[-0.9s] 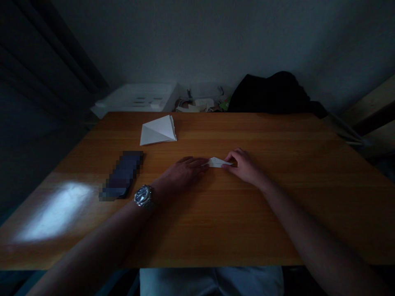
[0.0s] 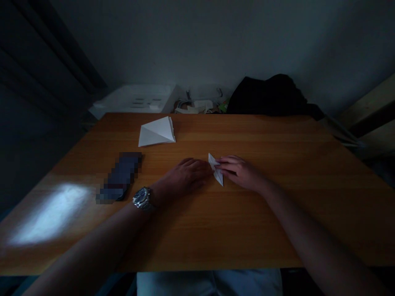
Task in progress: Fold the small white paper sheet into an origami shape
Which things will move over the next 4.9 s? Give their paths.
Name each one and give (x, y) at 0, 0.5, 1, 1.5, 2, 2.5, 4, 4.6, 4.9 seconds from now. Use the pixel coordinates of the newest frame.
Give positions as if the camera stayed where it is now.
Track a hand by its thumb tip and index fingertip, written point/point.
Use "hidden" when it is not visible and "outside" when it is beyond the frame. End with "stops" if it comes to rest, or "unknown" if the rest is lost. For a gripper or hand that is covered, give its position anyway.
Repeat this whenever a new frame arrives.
left hand: (206, 182)/(215, 172) (206, 181)/(213, 172) (207, 180)/(213, 171) (206, 180)/(211, 169) (206, 177)/(211, 170) (210, 176)/(210, 176) (208, 172)/(211, 172) (208, 176)/(214, 174) (207, 177)/(213, 175)

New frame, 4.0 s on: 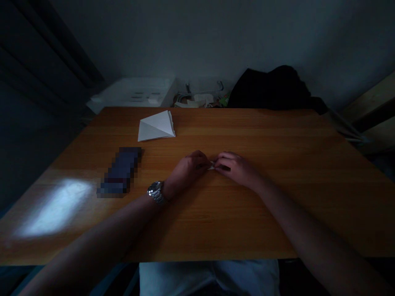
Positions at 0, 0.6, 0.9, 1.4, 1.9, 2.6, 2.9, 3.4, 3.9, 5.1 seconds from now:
left hand: (208, 167)/(211, 167) (208, 171)/(214, 169) (208, 172)/(213, 170) (208, 173)/(214, 164) (204, 175)/(212, 165) (204, 178)/(212, 165) (202, 178)/(213, 167) (207, 179)/(214, 168) (209, 182)/(218, 170) (208, 178)/(214, 168)
right hand: (216, 168)/(215, 170) (223, 168)/(213, 168) (223, 171)/(213, 169) (224, 170)/(214, 162) (222, 176)/(214, 163) (225, 171)/(215, 166) (226, 170)/(215, 162) (229, 162)/(219, 152) (223, 167)/(213, 158) (224, 167)/(216, 161)

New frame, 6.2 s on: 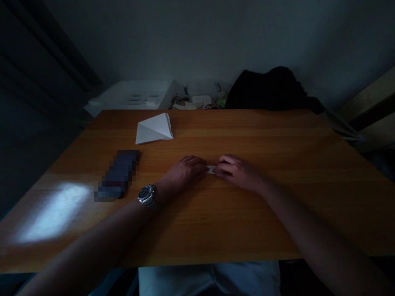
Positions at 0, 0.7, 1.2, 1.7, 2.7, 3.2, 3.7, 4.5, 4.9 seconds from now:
left hand: (205, 175)/(208, 171) (205, 174)/(208, 171) (206, 174)/(208, 173) (207, 175)/(209, 173) (207, 171)/(208, 170) (206, 171)/(207, 171) (206, 170)/(206, 171) (205, 168)/(205, 169) (204, 166)/(204, 167)
right hand: (217, 174)/(215, 174) (216, 173)/(213, 174) (216, 173)/(212, 174) (215, 172)/(212, 173) (212, 169)/(212, 170) (212, 170)/(213, 171) (210, 169)/(213, 170) (215, 168)/(215, 168) (217, 166)/(218, 167)

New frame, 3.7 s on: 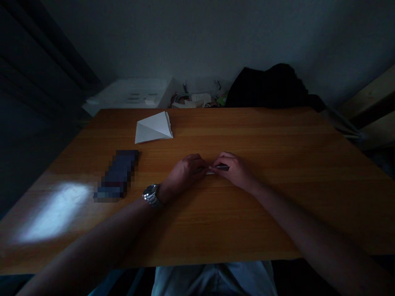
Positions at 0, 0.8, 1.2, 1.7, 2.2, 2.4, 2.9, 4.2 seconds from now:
right hand: (211, 168)/(214, 170) (215, 168)/(215, 167) (218, 165)/(218, 166) (218, 166)/(219, 167) (221, 165)/(221, 166) (219, 167)/(218, 163) (216, 165)/(215, 167) (215, 167)/(215, 166)

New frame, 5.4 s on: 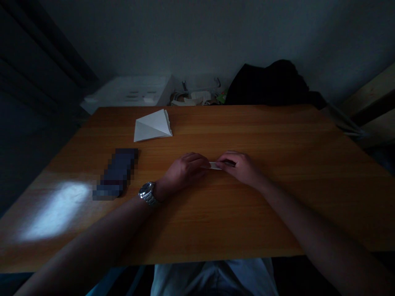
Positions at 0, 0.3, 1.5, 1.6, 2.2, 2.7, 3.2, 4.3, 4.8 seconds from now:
left hand: (207, 171)/(210, 168) (204, 168)/(206, 166) (204, 167)/(205, 165) (204, 167)/(205, 165) (205, 169)/(207, 166) (208, 170)/(207, 168) (208, 175)/(212, 167) (209, 180)/(216, 166) (208, 180)/(217, 169)
right hand: (216, 164)/(217, 166) (218, 162)/(216, 160) (212, 165)/(213, 167) (211, 165)/(212, 167) (213, 167)/(213, 169) (213, 171)/(212, 172) (221, 169)/(214, 165) (220, 168)/(211, 157) (220, 159)/(214, 148)

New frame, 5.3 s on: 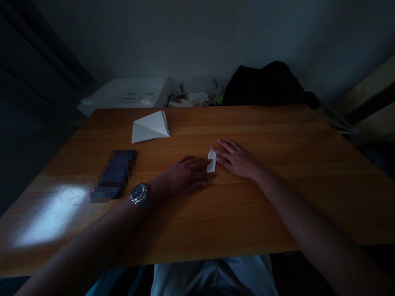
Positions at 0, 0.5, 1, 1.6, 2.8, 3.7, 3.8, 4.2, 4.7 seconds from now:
left hand: (205, 185)/(218, 176) (208, 186)/(219, 176) (208, 186)/(219, 176) (204, 174)/(209, 167) (204, 173)/(208, 168) (205, 170)/(205, 168) (205, 170)/(205, 169) (204, 168)/(206, 166) (204, 166)/(205, 164)
right hand: (218, 160)/(211, 148) (218, 160)/(212, 147) (220, 160)/(211, 156) (219, 164)/(209, 163) (215, 168)/(209, 169) (211, 169)/(210, 170) (211, 169)/(210, 169) (211, 167)/(210, 167) (211, 166)/(211, 164)

